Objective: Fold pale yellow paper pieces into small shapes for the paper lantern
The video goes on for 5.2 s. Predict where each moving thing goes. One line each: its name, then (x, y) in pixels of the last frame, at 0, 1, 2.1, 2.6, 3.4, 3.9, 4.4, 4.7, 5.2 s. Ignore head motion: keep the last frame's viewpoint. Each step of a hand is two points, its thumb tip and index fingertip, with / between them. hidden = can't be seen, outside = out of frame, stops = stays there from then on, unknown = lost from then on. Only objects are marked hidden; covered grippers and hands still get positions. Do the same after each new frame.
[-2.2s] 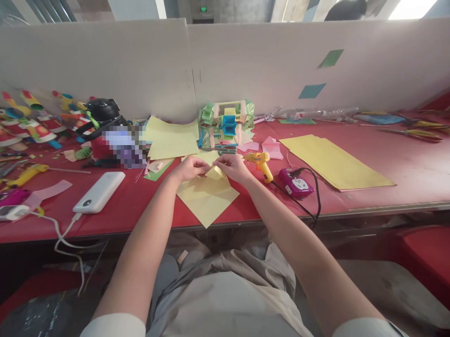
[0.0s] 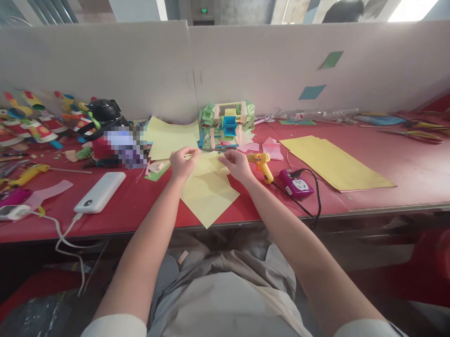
small folded pale yellow paper piece: (221, 168) (219, 169) (212, 168) (211, 167) (212, 159) (200, 149) (187, 149) stops
pale yellow paper sheet: (207, 197) (207, 197) (207, 197) (207, 197) (207, 197) (207, 197) (207, 195) (207, 192) (209, 170)
left hand: (199, 151)/(198, 154) (162, 140)/(169, 144) (215, 159)/(211, 163) (213, 158)/(209, 162) (211, 157)/(207, 155) (201, 150)/(196, 152) (202, 176)/(196, 164) (201, 176)/(194, 166) (195, 155)/(186, 148)
right hand: (217, 158)/(223, 161) (215, 160)/(220, 162) (214, 162)/(217, 165) (213, 163)/(215, 166) (214, 161)/(218, 166) (217, 156)/(218, 163) (214, 167)/(214, 168) (214, 167)/(214, 169) (218, 158)/(220, 163)

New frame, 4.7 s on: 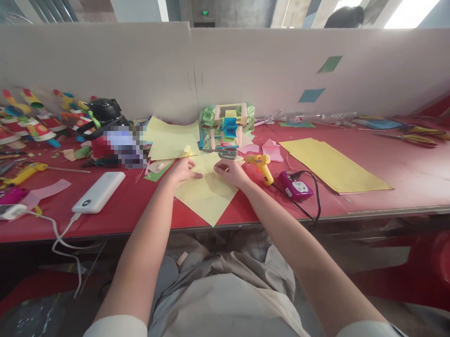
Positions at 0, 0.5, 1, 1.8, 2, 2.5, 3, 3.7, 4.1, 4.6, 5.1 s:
pale yellow paper sheet: (207, 193) (210, 171) (207, 175) (200, 173) (198, 168) (206, 156) (213, 166) (211, 175) (209, 181) stops
left hand: (201, 177)/(194, 167) (196, 156)/(186, 149) (190, 141)/(197, 150) (182, 157)/(178, 152) (178, 156)/(175, 149) (183, 138)/(190, 142) (207, 158)/(202, 152) (208, 162)/(200, 153) (209, 163)/(203, 151) (200, 150)/(197, 148) (196, 145)/(195, 149)
right hand: (214, 168)/(214, 170) (218, 159)/(220, 164) (218, 164)/(209, 161) (216, 186)/(201, 160) (219, 180)/(203, 157) (219, 158)/(216, 159) (221, 154)/(221, 154) (218, 161)/(217, 162) (214, 164)/(214, 166) stops

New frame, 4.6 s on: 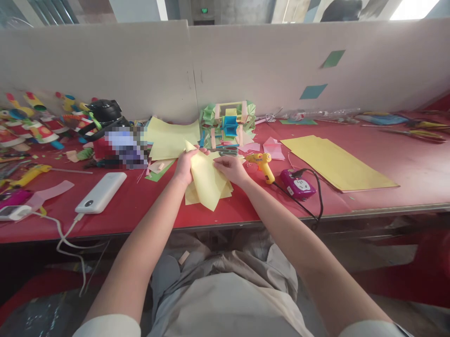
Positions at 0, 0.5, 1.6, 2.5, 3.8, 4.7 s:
left hand: (200, 150)/(198, 147) (196, 145)/(196, 148) (182, 140)/(182, 144) (192, 152)/(187, 152) (191, 159)/(187, 156) (206, 156)/(202, 153)

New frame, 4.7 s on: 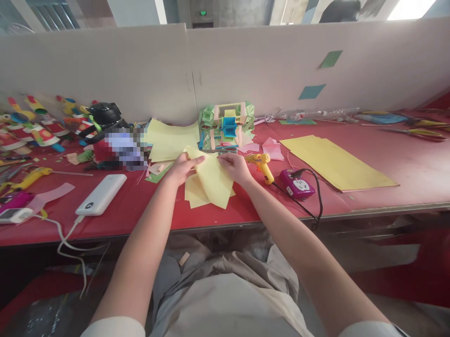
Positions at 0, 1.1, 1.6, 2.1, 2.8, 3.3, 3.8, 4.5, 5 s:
pale yellow paper sheet: (214, 178) (211, 176) (210, 177) (209, 178) (212, 171) (212, 164) (211, 160) (210, 157) (207, 162)
left hand: (205, 157)/(201, 154) (208, 159)/(202, 154) (190, 147)/(186, 148) (183, 146)/(183, 151) (202, 150)/(200, 155) (203, 152)/(204, 156) (205, 155)/(202, 159) (199, 154)/(196, 161) (195, 159)/(195, 161)
right hand: (219, 160)/(217, 161) (217, 161)/(217, 161) (216, 163)/(216, 163) (215, 164)/(215, 164) (221, 159)/(220, 158) (224, 154)/(224, 154) (226, 153)/(225, 154) (224, 154)/(224, 154) (220, 159)/(220, 158)

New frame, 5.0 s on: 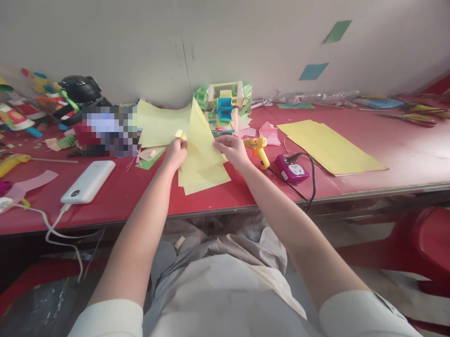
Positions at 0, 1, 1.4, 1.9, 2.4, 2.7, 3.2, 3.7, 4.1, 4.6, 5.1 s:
pale yellow paper sheet: (200, 147) (200, 157) (197, 160) (195, 158) (191, 156) (194, 158) (194, 156) (191, 127) (183, 129) (202, 144) (207, 148)
left hand: (188, 143)/(188, 146) (194, 145)/(195, 150) (194, 153)/(196, 157) (189, 148)/(193, 152) (176, 148)/(177, 148) (194, 149)/(195, 148) (180, 147)/(181, 148) (170, 131)/(171, 136) (186, 127)/(181, 128) (188, 132)/(184, 134) (188, 133)/(182, 135)
right hand: (214, 142)/(214, 142) (209, 145)/(210, 144) (206, 150)/(204, 149) (213, 151)/(212, 155) (215, 142)/(215, 144) (209, 146)/(208, 150) (217, 140)/(214, 141) (224, 129)/(220, 129) (204, 154)/(205, 157) (214, 141)/(218, 142) (215, 138)/(215, 140)

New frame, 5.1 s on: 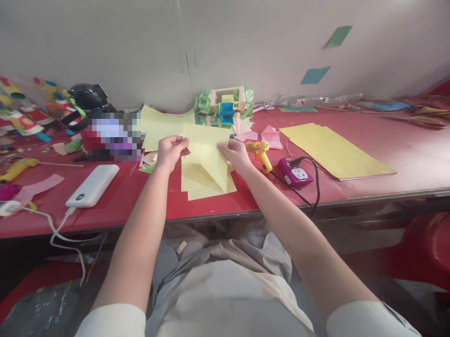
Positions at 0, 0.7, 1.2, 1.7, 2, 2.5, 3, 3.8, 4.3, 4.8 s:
pale yellow paper sheet: (209, 153) (208, 153) (206, 151) (202, 150) (209, 155) (199, 149) (212, 156) (213, 160) stops
left hand: (191, 138)/(184, 140) (190, 141)/(183, 141) (187, 140)/(182, 140) (179, 140)/(183, 146) (192, 155)/(187, 145) (187, 143)/(183, 141) (207, 151)/(204, 148) (209, 149)/(204, 147) (206, 143)/(204, 144) (204, 144)/(200, 145)
right hand: (217, 143)/(217, 145) (216, 143)/(215, 144) (218, 143)/(216, 143) (221, 145)/(216, 146) (216, 149)/(215, 134) (219, 138)/(221, 137) (213, 150)/(214, 147) (216, 143)/(213, 146) stops

